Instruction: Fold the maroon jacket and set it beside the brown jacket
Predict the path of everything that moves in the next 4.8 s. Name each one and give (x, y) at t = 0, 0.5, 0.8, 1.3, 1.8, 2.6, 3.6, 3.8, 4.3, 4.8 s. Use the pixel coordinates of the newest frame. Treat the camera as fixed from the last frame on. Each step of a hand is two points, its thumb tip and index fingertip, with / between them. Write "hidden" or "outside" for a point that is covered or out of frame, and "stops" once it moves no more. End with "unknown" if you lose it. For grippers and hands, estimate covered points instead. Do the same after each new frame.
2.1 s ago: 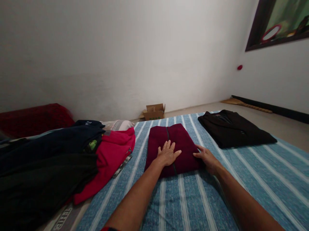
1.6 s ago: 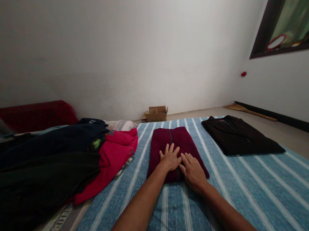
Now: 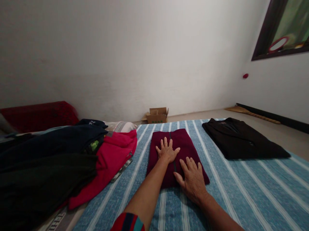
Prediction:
left hand: (179, 148)/(171, 140) (171, 146)/(166, 141) (147, 158)/(148, 158) (149, 157)/(150, 162) (152, 157)/(152, 161) (146, 156)/(146, 158) (133, 156)/(133, 160) (140, 156)/(141, 158) (156, 174)/(157, 175) (158, 172)/(159, 175)

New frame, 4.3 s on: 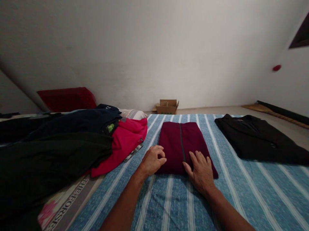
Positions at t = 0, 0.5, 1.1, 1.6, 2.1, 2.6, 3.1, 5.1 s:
maroon zip-up jacket: (184, 147) (184, 147) (184, 147) (184, 147) (184, 147) (184, 147) (184, 147) (158, 186)
left hand: (164, 160)/(165, 160) (165, 159)/(166, 161) (164, 158)/(166, 159) (160, 152)/(163, 156) (151, 151)/(153, 148) (162, 148)/(162, 147) (161, 149)/(158, 146) unknown
right hand: (185, 163)/(190, 153) (185, 163)/(190, 153) (185, 163)/(190, 153) (185, 163)/(190, 153) (184, 163)/(190, 153) (180, 169)/(183, 155) (181, 169)/(175, 157) (152, 228)/(144, 207)

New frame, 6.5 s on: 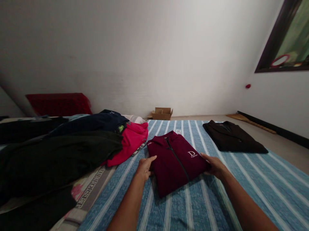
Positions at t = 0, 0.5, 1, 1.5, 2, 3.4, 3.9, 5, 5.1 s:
maroon zip-up jacket: (176, 160) (177, 159) (175, 179) (175, 181) (174, 178) (174, 174) stops
left hand: (158, 157)/(157, 159) (161, 151)/(160, 148) (159, 166)/(159, 162) (164, 158)/(163, 153) (188, 170)/(181, 157) (176, 155)/(180, 153) (176, 154)/(179, 153) (181, 156)/(180, 147) (181, 156)/(180, 147)
right hand: (201, 153)/(201, 159) (196, 162)/(195, 160) (204, 195)/(204, 195) (198, 169)/(199, 167) (186, 151)/(184, 152) (188, 153)/(186, 156) (189, 156)/(186, 155) (188, 153)/(185, 151) (187, 152)/(185, 148)

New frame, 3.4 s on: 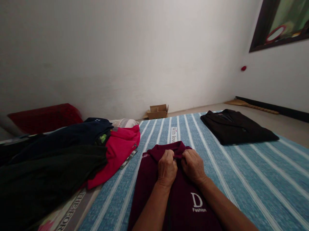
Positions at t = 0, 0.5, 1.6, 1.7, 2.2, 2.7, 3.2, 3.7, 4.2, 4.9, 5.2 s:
left hand: (171, 161)/(175, 158) (171, 161)/(174, 159) (176, 163)/(174, 151) (176, 163)/(174, 151) (176, 166)/(177, 152) (176, 164)/(174, 158) (175, 165)/(177, 164) (175, 167)/(177, 165) (175, 169)/(178, 167) (157, 161)/(165, 157) (156, 160)/(165, 148)
right hand: (185, 157)/(183, 161) (186, 161)/(183, 160) (184, 157)/(181, 155) (183, 157)/(180, 152) (184, 157)/(178, 151) (185, 155)/(181, 152) (185, 155)/(181, 151) (174, 149)/(169, 148) (176, 152)/(175, 150) (172, 162)/(173, 160) (172, 162)/(172, 159)

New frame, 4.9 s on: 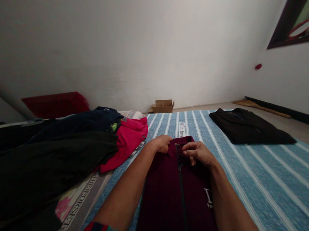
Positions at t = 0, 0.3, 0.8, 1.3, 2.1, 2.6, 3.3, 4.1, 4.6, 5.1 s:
left hand: (167, 152)/(175, 149) (166, 151)/(174, 140) (163, 150)/(166, 148) (166, 153)/(167, 149) (166, 161)/(165, 141) (161, 151)/(163, 139) (159, 137)/(165, 136) (164, 138)/(164, 140) (162, 136)/(163, 139) (157, 135)/(160, 133)
right hand: (184, 154)/(183, 152) (183, 154)/(183, 152) (181, 155)/(180, 150) (178, 156)/(177, 154) (171, 158)/(178, 161) (174, 161)/(177, 161) stops

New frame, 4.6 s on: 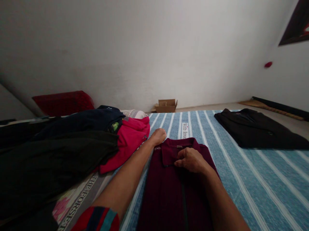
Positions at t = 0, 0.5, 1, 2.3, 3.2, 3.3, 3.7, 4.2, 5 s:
maroon zip-up jacket: (182, 184) (183, 182) (182, 183) (183, 184) (183, 186) (184, 186) (184, 189) (185, 194) (187, 194)
left hand: (164, 136)/(165, 140) (158, 136)/(161, 133) (170, 143)/(167, 141) (174, 142)/(175, 143) (181, 148)/(179, 148) (181, 146)/(179, 145) (180, 148)/(178, 147) (172, 160)/(179, 160) (173, 161)/(179, 158)
right hand: (178, 164)/(180, 165) (178, 164)/(180, 165) (178, 164)/(180, 165) (179, 165)/(182, 165) (180, 165)/(180, 163) (180, 164)/(179, 163) (179, 164)/(179, 163) (188, 163)/(181, 158) (188, 166)/(181, 158)

